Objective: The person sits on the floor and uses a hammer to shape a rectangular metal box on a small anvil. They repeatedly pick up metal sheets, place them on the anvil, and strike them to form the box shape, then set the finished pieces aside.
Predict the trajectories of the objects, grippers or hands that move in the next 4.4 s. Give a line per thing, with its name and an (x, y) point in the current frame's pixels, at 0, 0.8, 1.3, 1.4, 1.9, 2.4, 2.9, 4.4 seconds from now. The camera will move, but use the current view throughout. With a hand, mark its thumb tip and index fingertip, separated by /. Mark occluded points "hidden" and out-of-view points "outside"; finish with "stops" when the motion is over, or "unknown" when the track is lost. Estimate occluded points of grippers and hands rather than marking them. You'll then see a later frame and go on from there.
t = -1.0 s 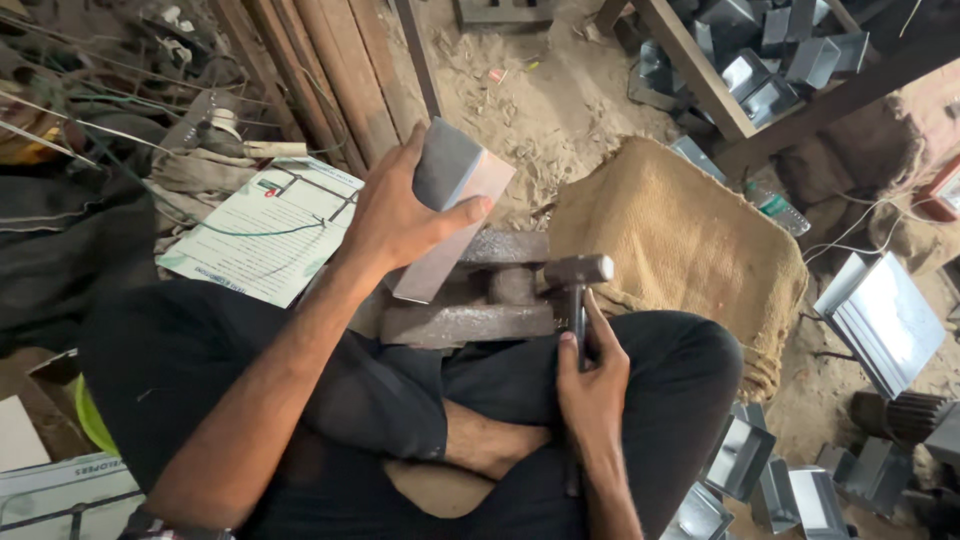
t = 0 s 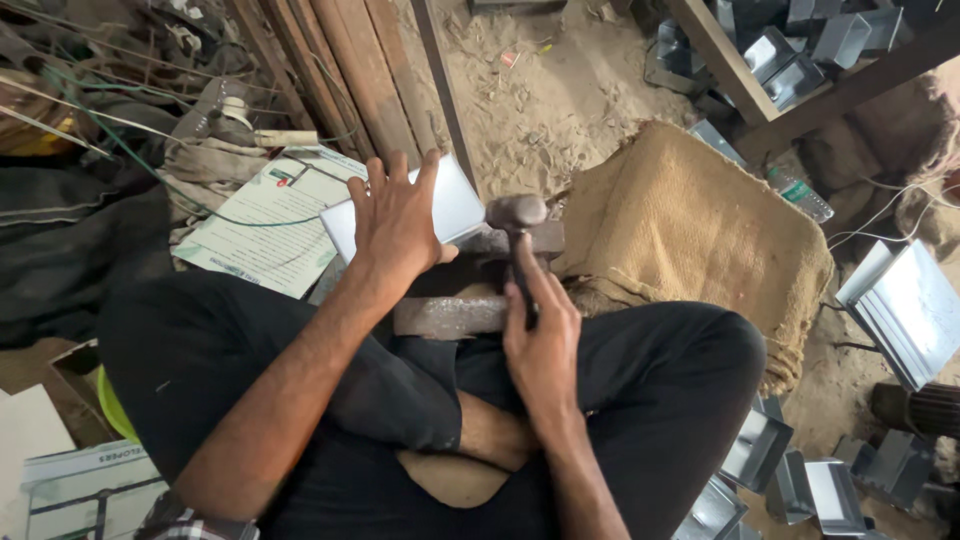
rectangular sheet-metal box: (408, 214) (462, 138) (482, 161) (490, 184) (497, 180) (504, 183) (505, 181) (506, 248)
hammer with dark handle: (519, 252) (542, 278) (551, 281) (581, 280) (557, 245) (606, 237) (634, 236) (617, 273)
left hand: (449, 257)/(433, 153) (505, 202)/(423, 72) (512, 237)/(443, 99) (512, 248)/(454, 113) (515, 251)/(472, 119) (515, 250)/(467, 122) (515, 250)/(466, 122) (482, 318)/(501, 179)
right hand: (522, 284)/(535, 232) (534, 308)/(550, 266) (548, 309)/(567, 266) (573, 309)/(595, 264) (575, 289)/(571, 214) (602, 288)/(605, 210) (622, 272)/(635, 217) (611, 300)/(630, 255)

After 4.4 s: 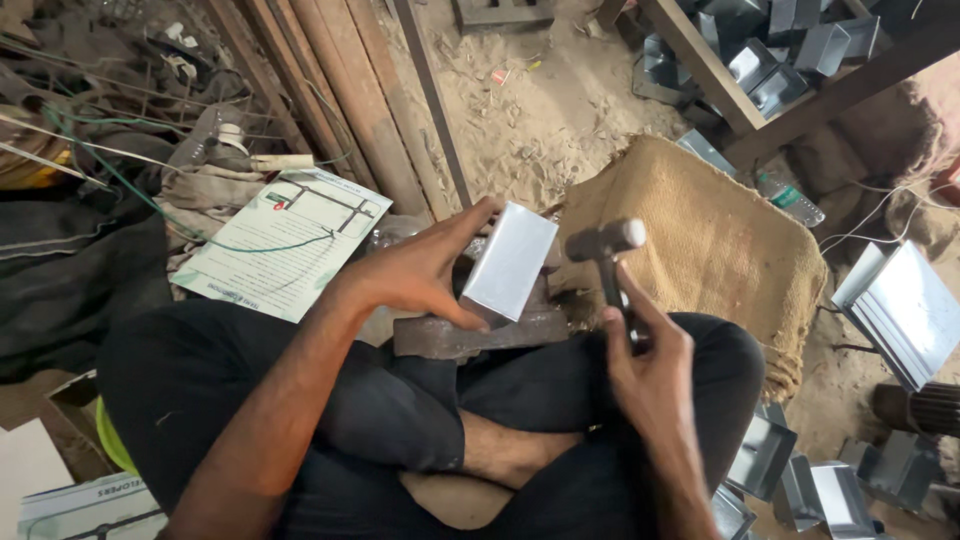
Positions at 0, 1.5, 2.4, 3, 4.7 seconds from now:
rectangular sheet-metal box: (504, 264) (510, 268) (508, 264) (489, 191) hidden
hammer with dark handle: (614, 285) (578, 227) (590, 235) (593, 310) (589, 313)
left hand: (482, 334)/(496, 197) (481, 333)/(498, 205) (480, 332)/(501, 208) (498, 230)/(506, 225) unknown
right hand: (609, 312)/(626, 267) (605, 272)/(574, 204) (606, 274)/(596, 196) (596, 331)/(609, 309) (584, 350)/(602, 295)

